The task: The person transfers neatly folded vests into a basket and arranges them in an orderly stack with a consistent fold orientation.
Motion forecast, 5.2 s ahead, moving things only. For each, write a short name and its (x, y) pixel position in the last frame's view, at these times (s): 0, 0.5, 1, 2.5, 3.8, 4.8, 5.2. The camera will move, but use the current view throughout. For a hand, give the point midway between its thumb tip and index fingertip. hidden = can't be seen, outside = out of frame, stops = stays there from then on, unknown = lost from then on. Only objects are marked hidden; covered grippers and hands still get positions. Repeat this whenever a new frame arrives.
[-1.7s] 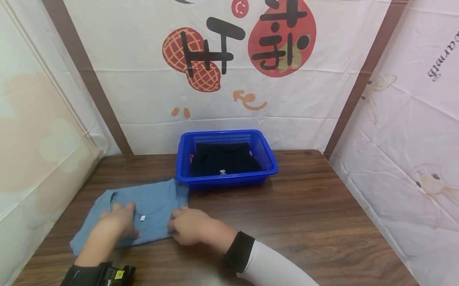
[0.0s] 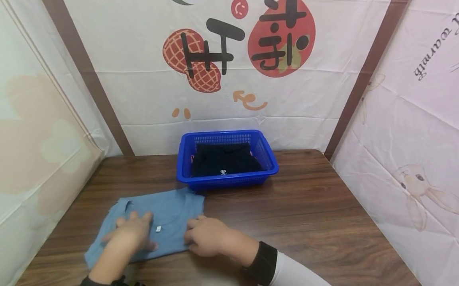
folded light blue vest: (152, 222) (162, 223) (172, 225) (219, 221) (236, 218) stops
left hand: (147, 231) (156, 232) (165, 234) (186, 224) (202, 226) (185, 210) (189, 210)
right hand: (181, 246) (190, 245) (199, 244) (242, 238) (259, 231) (266, 200) (266, 207)

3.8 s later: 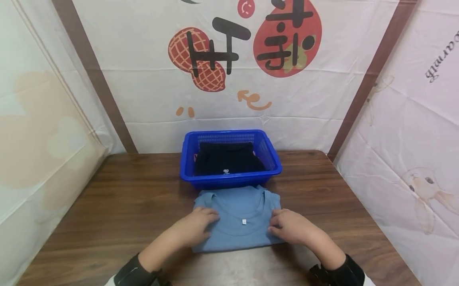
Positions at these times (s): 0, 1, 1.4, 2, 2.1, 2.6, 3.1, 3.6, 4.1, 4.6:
left hand: (205, 226) (188, 208) (193, 209) (194, 213) (195, 212) (195, 209) (195, 206) (194, 202) (195, 198) (194, 195)
right hand: (262, 231) (269, 201) (269, 208) (265, 208) (265, 208) (264, 206) (263, 205) (264, 202) (265, 198) (267, 195)

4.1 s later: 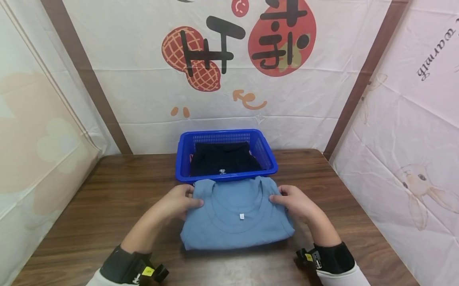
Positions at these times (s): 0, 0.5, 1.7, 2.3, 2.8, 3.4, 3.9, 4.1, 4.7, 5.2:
folded light blue vest: (237, 214) (238, 212) (238, 205) (236, 199) (235, 196) (233, 191) (234, 183) (232, 181) (229, 173) (228, 168)
left hand: (191, 199) (189, 196) (188, 185) (188, 178) (187, 176) (185, 172) (186, 166) (187, 167) (185, 161) (183, 155)
right hand: (262, 198) (263, 195) (265, 187) (263, 181) (260, 177) (257, 172) (256, 162) (254, 160) (249, 155) (248, 150)

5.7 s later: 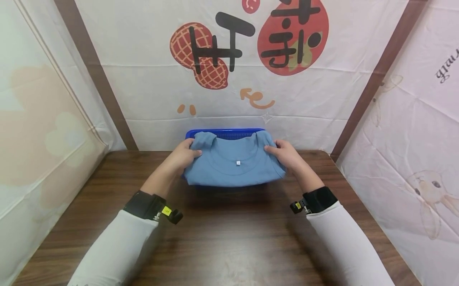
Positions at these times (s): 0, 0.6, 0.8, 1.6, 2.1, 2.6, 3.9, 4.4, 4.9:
folded light blue vest: (235, 161) (232, 155) (232, 154) (232, 150) (232, 152) (232, 153) (232, 156) stops

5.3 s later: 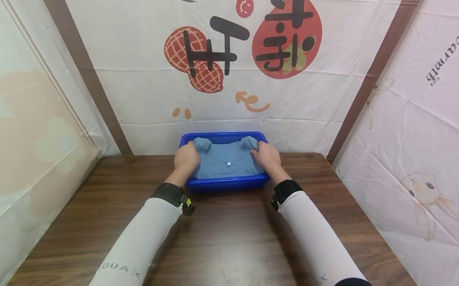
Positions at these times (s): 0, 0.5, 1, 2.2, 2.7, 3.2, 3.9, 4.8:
right hand: (245, 148) (244, 151) (244, 154) (244, 159) (244, 160) (244, 157) (247, 146) (244, 145)

